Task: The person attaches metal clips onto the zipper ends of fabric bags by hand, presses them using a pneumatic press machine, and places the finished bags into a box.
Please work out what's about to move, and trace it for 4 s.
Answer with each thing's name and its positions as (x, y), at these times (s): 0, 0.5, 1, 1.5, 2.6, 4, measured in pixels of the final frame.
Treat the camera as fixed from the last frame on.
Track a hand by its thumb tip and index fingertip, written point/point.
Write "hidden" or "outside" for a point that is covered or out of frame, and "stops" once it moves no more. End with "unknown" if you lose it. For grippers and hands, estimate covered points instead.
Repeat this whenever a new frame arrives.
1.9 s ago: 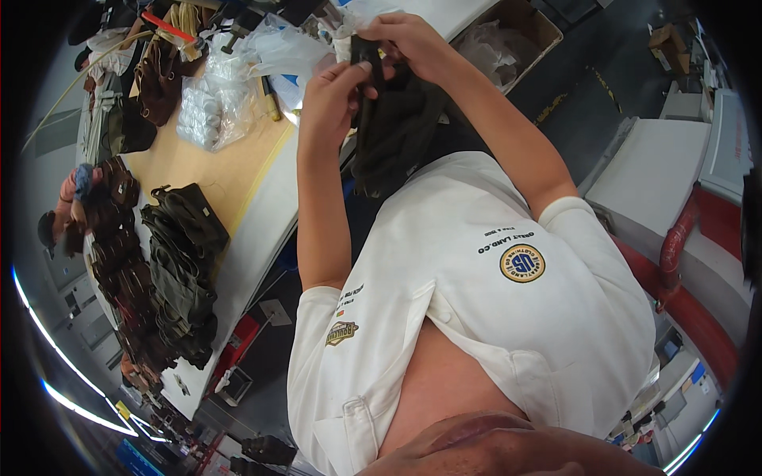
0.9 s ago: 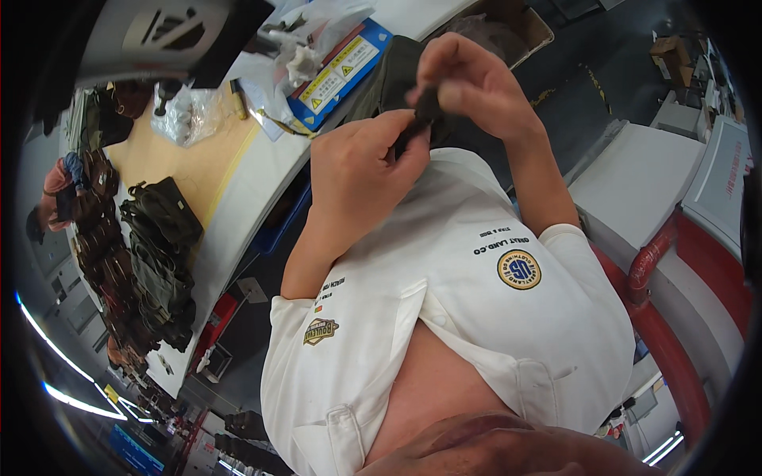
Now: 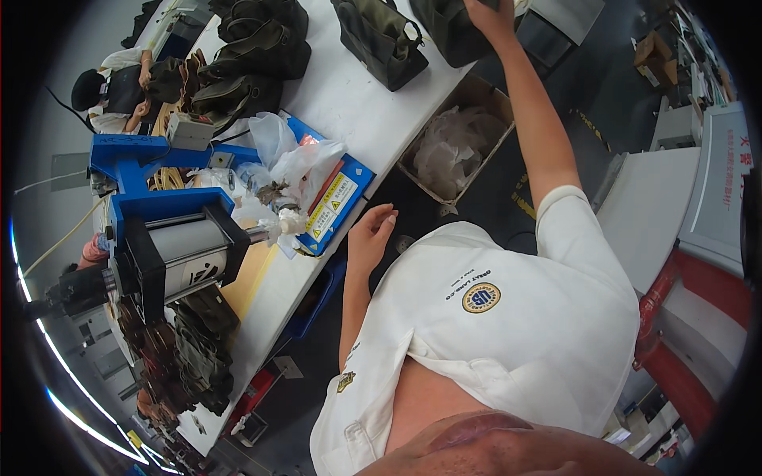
dark olive fabric bag: (452, 26) (398, 5) (402, 34) stops
dark olive fabric bag: (212, 313) (212, 313) (203, 299) (236, 287) (250, 287) (256, 310)
left hand: (392, 218)/(390, 207) (358, 266)/(357, 257) (207, 296)/(199, 303) (240, 305)/(234, 303) (229, 253)/(216, 234) (210, 264)/(222, 259)
right hand: outside (444, 32)/outside (396, 139)/(393, 132) (333, 168)/(330, 164) (397, 198)/(404, 196) (261, 285)/(261, 290)

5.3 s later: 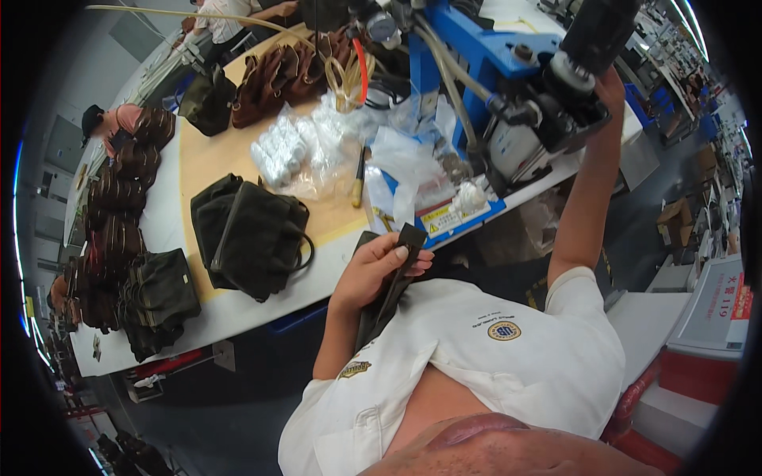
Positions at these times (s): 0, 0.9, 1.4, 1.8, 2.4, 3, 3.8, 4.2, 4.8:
dark olive fabric bag: (379, 297) (398, 259) (414, 283) (424, 292) (458, 287) (470, 275) (457, 269) stops
left hand: (403, 248)/(418, 243) (401, 210)/(409, 214) (428, 229)/(432, 230) (464, 224)/(465, 225) (478, 221)/(481, 224) (482, 225)/(483, 224) (468, 195)/(453, 192) stops
right hand: (584, 62)/(578, 46) outside outside (542, 191)/(535, 186) (491, 225)/(492, 218) (481, 214)/(481, 219) (475, 170)/(464, 176) stops

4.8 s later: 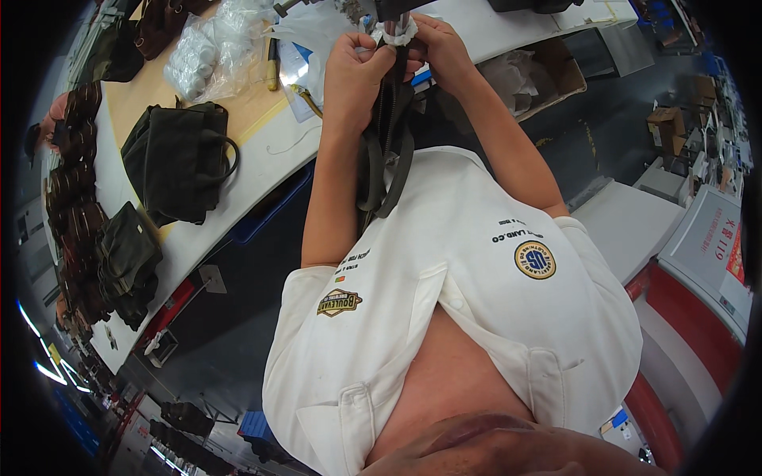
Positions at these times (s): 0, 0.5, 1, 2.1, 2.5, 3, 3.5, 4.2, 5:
dark olive fabric bag: (386, 137) (392, 147) (386, 110) (385, 140) (384, 140) (384, 135) (411, 125) (406, 109) (401, 110)
left hand: (393, 46)/(373, 43) (402, 62)/(390, 52) (466, 118)/(458, 99) (374, 56)/(348, 52) (365, 52)/(347, 47) (363, 49)/(349, 45) (420, 126)/(412, 115) (427, 129)/(418, 117) (363, 51)/(365, 53)
right hand: (404, 23)/(389, 30) (415, 32)/(402, 39) (493, 78)/(474, 81) (391, 27)/(391, 41) (395, 21)/(389, 39) (396, 19)/(385, 39) (439, 97)/(431, 107) (444, 96)/(433, 98) (411, 24)/(421, 28)

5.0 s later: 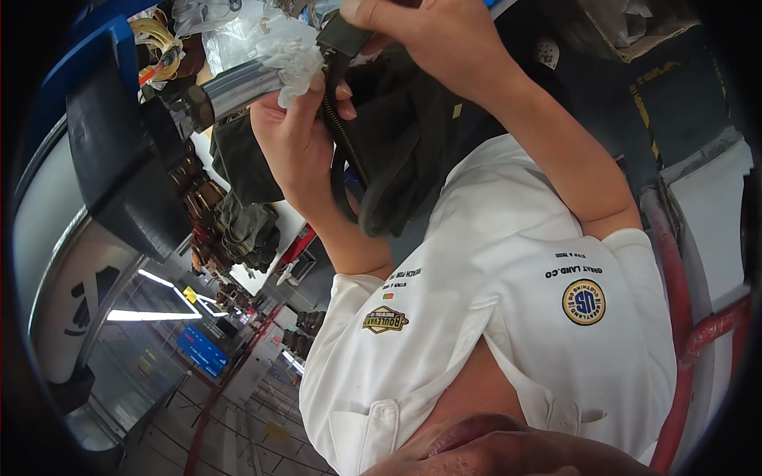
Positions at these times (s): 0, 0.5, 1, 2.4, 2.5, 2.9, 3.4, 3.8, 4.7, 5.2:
dark olive fabric bag: (393, 133) (396, 129) (393, 132) (414, 101) (391, 122) (406, 455) (665, 432) (560, 71) hidden hidden
left hand: (314, 74)/(324, 66) (308, 75)/(306, 60) (305, 76)/(305, 64) (430, 145)/(419, 124) (438, 150)/(422, 127) (487, 152)/(467, 141) (548, 127)/(524, 106) (567, 118)/(565, 89) (631, 30)/outside (544, 47)/(541, 31)
right hand: outside (335, 23)/(366, 45) (337, 17)/(363, 47) (449, 95)/(441, 94) (452, 95)/(439, 90) (502, 144)/(504, 88) (575, 104)/(570, 84) (593, 79)/(591, 58) (614, 79)/(592, 11) unknown

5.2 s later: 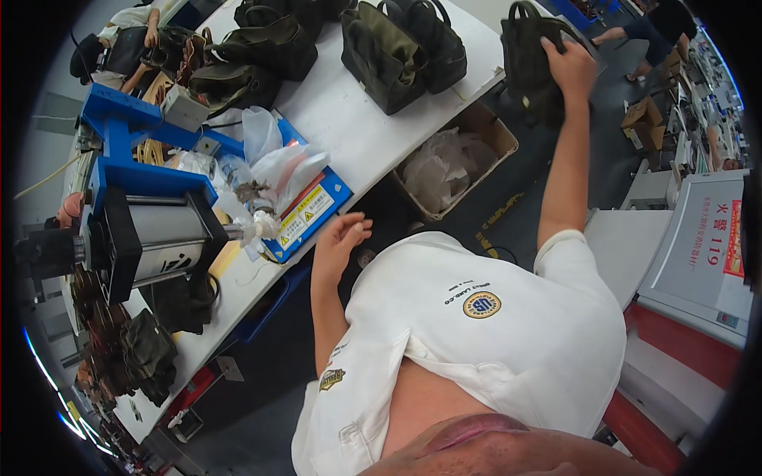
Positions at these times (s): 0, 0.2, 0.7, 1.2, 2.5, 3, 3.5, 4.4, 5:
dark olive fabric bag: (538, 65) (480, 22) (438, 23) (449, 25) stops
dark olive fabric bag: (185, 300) (185, 300) (185, 300) (187, 281) (223, 285) (216, 293) (234, 288) (231, 298) (238, 299)
left hand: (361, 226)/(363, 217) (349, 245)/(349, 238) (212, 292)/(205, 289) (226, 284)/(218, 277) (203, 288)/(186, 274) (185, 291)/(185, 285) (199, 248)/(192, 252) (192, 273)/(192, 268) (196, 278)/(199, 273)
right hand: (542, 38)/(557, 44) (496, 14)/(512, 18) (478, 52)/(485, 43) (330, 178)/(322, 173) (298, 178)/(293, 174) (325, 165)/(323, 158) (280, 81)/(275, 74) (101, 75)/(104, 72) (106, 85)/(98, 86)

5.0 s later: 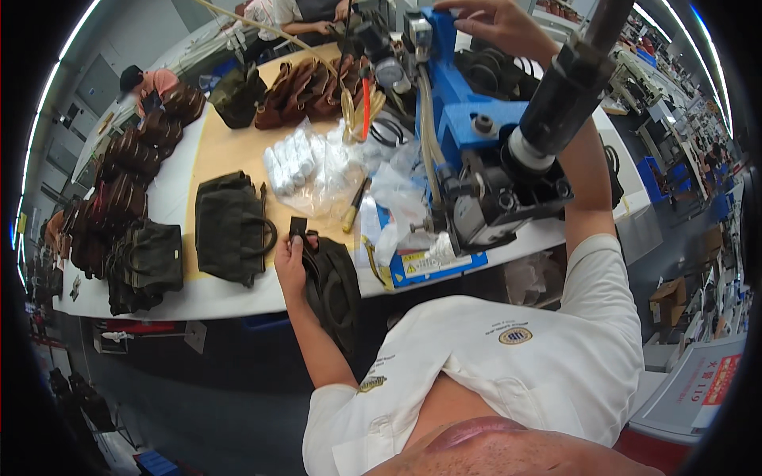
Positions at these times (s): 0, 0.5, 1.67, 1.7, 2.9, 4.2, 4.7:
dark olive fabric bag: (330, 286) (323, 299) (369, 351) (371, 352) (376, 338) (375, 333) (386, 336)
small metal clip: hidden hidden hidden hidden (480, 247) (435, 285) hidden
left hand: (298, 236)/(302, 234) (287, 288)/(296, 291) (374, 409)/(370, 398) (381, 406)/(379, 396) (430, 282)/(434, 280) (433, 285)/(437, 280) (432, 285)/(438, 289)
right hand: (459, 16)/(442, 4) (541, 83)/(537, 75) (473, 264)/(474, 266) (472, 263)/(473, 266) (489, 249)/(479, 244) (444, 284)/(444, 276) (445, 292)/(448, 281)

